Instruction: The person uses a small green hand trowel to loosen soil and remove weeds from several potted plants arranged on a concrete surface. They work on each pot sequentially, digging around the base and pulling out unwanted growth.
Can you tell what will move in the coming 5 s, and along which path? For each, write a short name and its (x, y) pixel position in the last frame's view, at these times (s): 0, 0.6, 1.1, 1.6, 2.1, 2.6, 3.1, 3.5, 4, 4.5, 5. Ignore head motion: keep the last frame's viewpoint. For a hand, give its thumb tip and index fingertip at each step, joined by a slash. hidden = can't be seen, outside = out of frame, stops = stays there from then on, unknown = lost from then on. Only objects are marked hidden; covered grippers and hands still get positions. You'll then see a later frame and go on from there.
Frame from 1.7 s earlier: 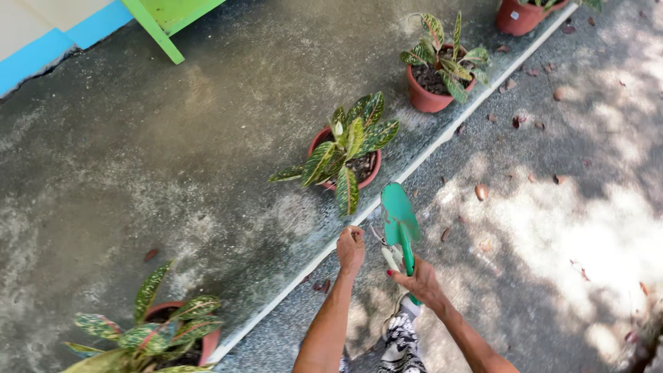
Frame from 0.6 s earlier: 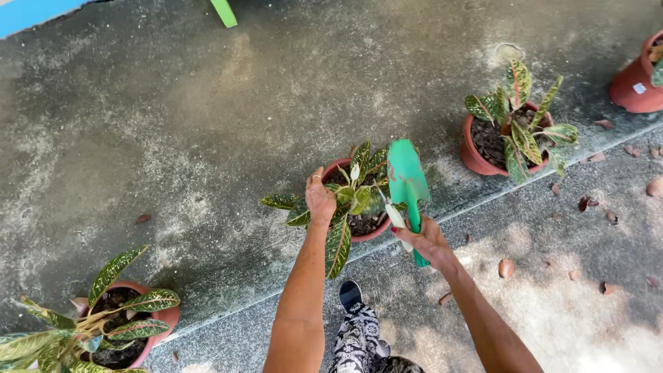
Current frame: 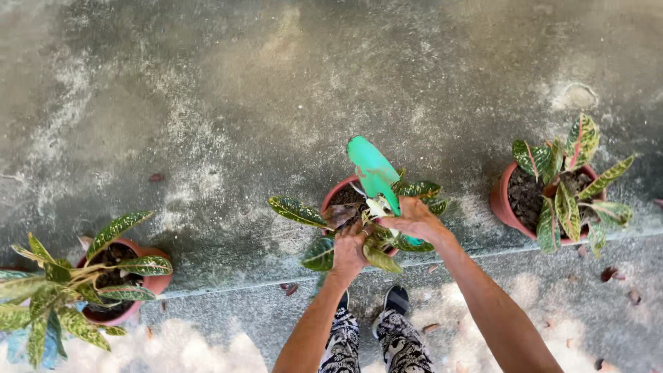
green hand trowel: (380, 184) (378, 203) (388, 205) (380, 189) (362, 181) (352, 176) (356, 175) (371, 165) (361, 173) (344, 176) (365, 168)
white-handled pruning shears: (374, 205) (371, 229) (377, 230) (384, 220) (377, 207) (374, 200) (375, 201) (381, 194) (380, 198) (370, 197) (379, 194)
bunch of dry brown leaves: (342, 214) (334, 196) (341, 195) (345, 191) (349, 191) (346, 193) (335, 193) (352, 197) (342, 195) (336, 198) (326, 189)
left hand: (380, 257)/(373, 224) (340, 208)/(340, 197) (346, 202)/(346, 197) (348, 193)/(350, 191) (352, 194)/(354, 191) (349, 195)/(354, 193) (336, 198)/(339, 192) (361, 202)/(355, 197) (350, 196)/(348, 194) (347, 193)/(344, 190) (337, 191)/(333, 186)
right hand: (382, 222)/(394, 213) (374, 240)/(383, 238) (386, 239)/(385, 236) (402, 235)/(408, 217) (392, 219)/(395, 210) (386, 213)/(389, 200) (386, 213)/(393, 202) (394, 208)/(404, 196) (392, 210)/(401, 198) (385, 206)/(388, 194) (391, 204)/(403, 196)

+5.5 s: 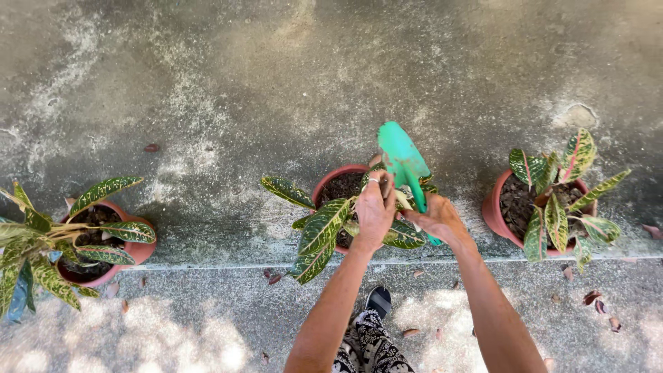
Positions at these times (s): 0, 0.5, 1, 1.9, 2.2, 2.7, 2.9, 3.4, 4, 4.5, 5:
green hand trowel: (407, 168) (453, 249) (416, 279) (392, 270) (400, 279) (416, 266) (416, 265) (397, 226) (394, 214) stops
white-handled pruning shears: (401, 198) (437, 270) (403, 301) (381, 289) (376, 292) (382, 246) (366, 235) (368, 229) (362, 232) (356, 234) (356, 238)
bunch of dry brown leaves: (384, 184) (388, 277) (350, 300) hidden hidden hidden hidden hidden hidden hidden hidden
left hand: (390, 189)/(385, 179) (386, 288)/(388, 280) (358, 297)/(352, 295) (383, 277)/(373, 282) (392, 287)/(391, 294) (384, 248)/(380, 233) (379, 226)/(375, 218) (377, 226)/(374, 224) (371, 227)/(369, 228) (364, 230)/(362, 233) (366, 232)/(362, 236)
right hand: (406, 215)/(420, 212) (434, 289)/(443, 287) (406, 320)/(407, 320) (382, 301)/(385, 306) (390, 314)/(384, 312) (416, 305)/(418, 290) (427, 283)/(416, 272) (402, 254)/(402, 233) (404, 235)/(402, 217) (404, 240)/(404, 231) (398, 235)/(399, 230)

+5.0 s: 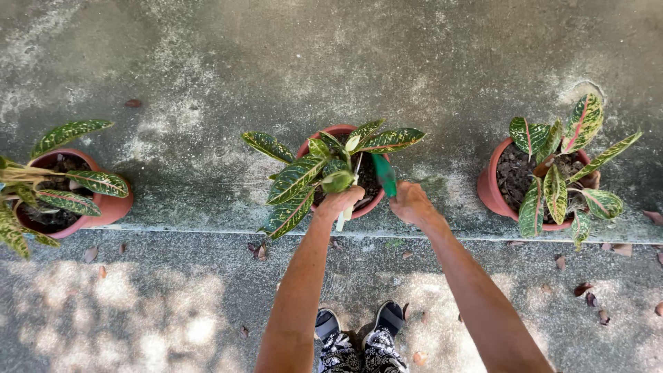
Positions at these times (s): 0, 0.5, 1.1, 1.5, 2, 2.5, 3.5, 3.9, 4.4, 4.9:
green hand trowel: (386, 177) (399, 201) (377, 200) (371, 207) (361, 217) (365, 217) (366, 212) (376, 207) (406, 170) (358, 136)
white-handled pruning shears: (348, 201) (344, 203) (339, 206) (338, 210) (340, 214) (338, 215) (333, 213) (336, 217) (328, 249) (305, 201)
left hand: (359, 195)/(354, 199) (352, 194)/(348, 200) (361, 195)/(340, 198) (357, 195)/(337, 201) (360, 195)/(339, 205) (354, 202)/(334, 207) (348, 203)/(324, 199) (347, 213)/(334, 211) (317, 223)/(320, 223) (286, 173)/(296, 173)
right hand: (392, 196)/(394, 192) (426, 218)/(408, 201) (402, 215)/(383, 199) (399, 213)/(387, 206) (390, 230)/(368, 217) (403, 226)/(381, 217) (388, 231)/(372, 212) (408, 219)/(389, 206) (444, 199)/(436, 188) (392, 154)/(382, 133)

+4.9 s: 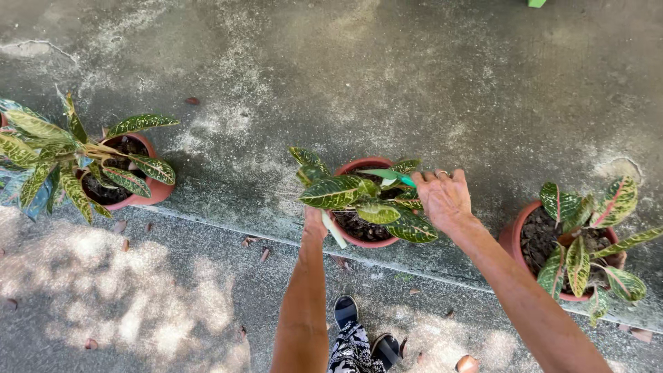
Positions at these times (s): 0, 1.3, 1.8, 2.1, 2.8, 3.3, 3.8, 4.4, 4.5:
green hand trowel: (396, 176) (343, 171) (353, 173) (351, 171) (377, 162) (363, 166) (337, 187) (359, 164) (362, 165)
white-handled pruning shears: (328, 223) (362, 226) (360, 225) (360, 221) (366, 217) (366, 217) (358, 229) (365, 221) (364, 224)
left hand: (316, 193)/(324, 195) (392, 204)/(370, 190) (382, 203)/(367, 189) (384, 197)/(371, 192) (383, 208)/(372, 189) (383, 209)/(372, 190) (396, 211)/(377, 191) (382, 210)/(371, 191) (382, 210)/(370, 191)
right hand: (424, 199)/(418, 178) (363, 170)/(365, 164) (374, 174)/(378, 169) (374, 176)/(375, 166) (398, 168)/(399, 166) (386, 165)/(384, 158) (359, 192)/(359, 186) (388, 167)/(387, 159) (389, 169)/(387, 160)

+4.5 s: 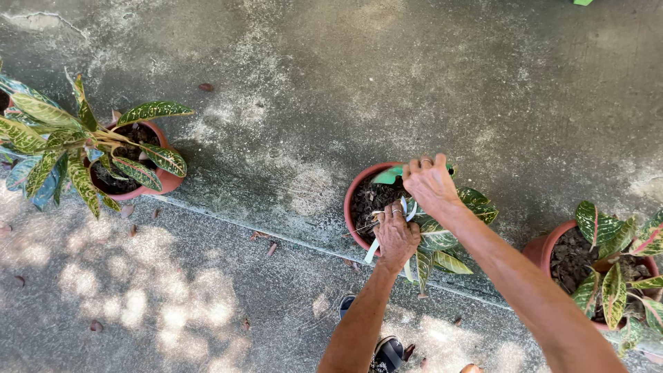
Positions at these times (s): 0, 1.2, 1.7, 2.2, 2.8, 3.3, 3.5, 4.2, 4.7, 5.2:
green hand trowel: (392, 174) (426, 184) (441, 193) (441, 211) (460, 224) (461, 232) (446, 218) (448, 229) (536, 268) (657, 324)
white-handled pruning shears: (390, 236) (370, 277) (434, 283) (432, 276) (402, 249) (401, 244) (404, 246) (411, 244) (489, 260) (562, 304)
left hand: (409, 223)/(398, 201) (396, 242)/(365, 223) (449, 263)/(451, 260) (444, 263)/(442, 258) (413, 230)/(410, 228) (414, 219)/(411, 219) (417, 218)/(414, 218) (423, 224)/(419, 226) (504, 245)/(493, 250) (585, 302)/(573, 297)
right hand: (421, 181)/(420, 170) (458, 204)/(456, 204) (468, 218)/(470, 212) (462, 230)/(462, 228) (484, 246)/(485, 244) (492, 258)/(488, 253) (464, 246)/(467, 238) (465, 263)/(468, 252) (542, 305)/(550, 291) (660, 372)/outside

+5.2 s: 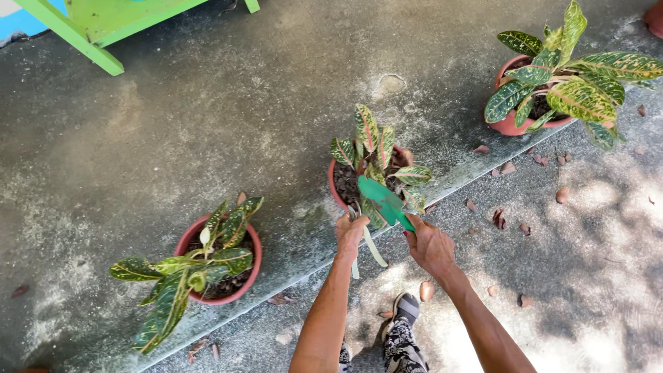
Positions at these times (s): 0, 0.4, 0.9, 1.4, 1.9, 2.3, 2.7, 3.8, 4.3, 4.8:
green hand trowel: (386, 203) (442, 175) (439, 170) (456, 168) (442, 184) (426, 193) (435, 221) (421, 182) (416, 174) (413, 169)
white-handled pruning shears: (359, 230) (409, 236) (408, 222) (402, 208) (397, 196) (415, 196) (414, 210) (378, 204) stops
left hand: (367, 217)/(364, 219) (414, 227)/(402, 207) (417, 217)/(403, 193) (409, 194)/(400, 186) (403, 193)/(382, 159) (419, 191)/(408, 157) (425, 207)/(426, 173) (389, 206)/(373, 177) stops
right hand: (409, 232)/(407, 215) (469, 199)/(465, 185) (468, 190)/(464, 182) (483, 190)/(481, 179) (474, 199)/(468, 193) (440, 204)/(434, 191) (438, 231)/(433, 212) (444, 206)/(439, 193) (444, 197)/(436, 185) (442, 186)/(427, 172)

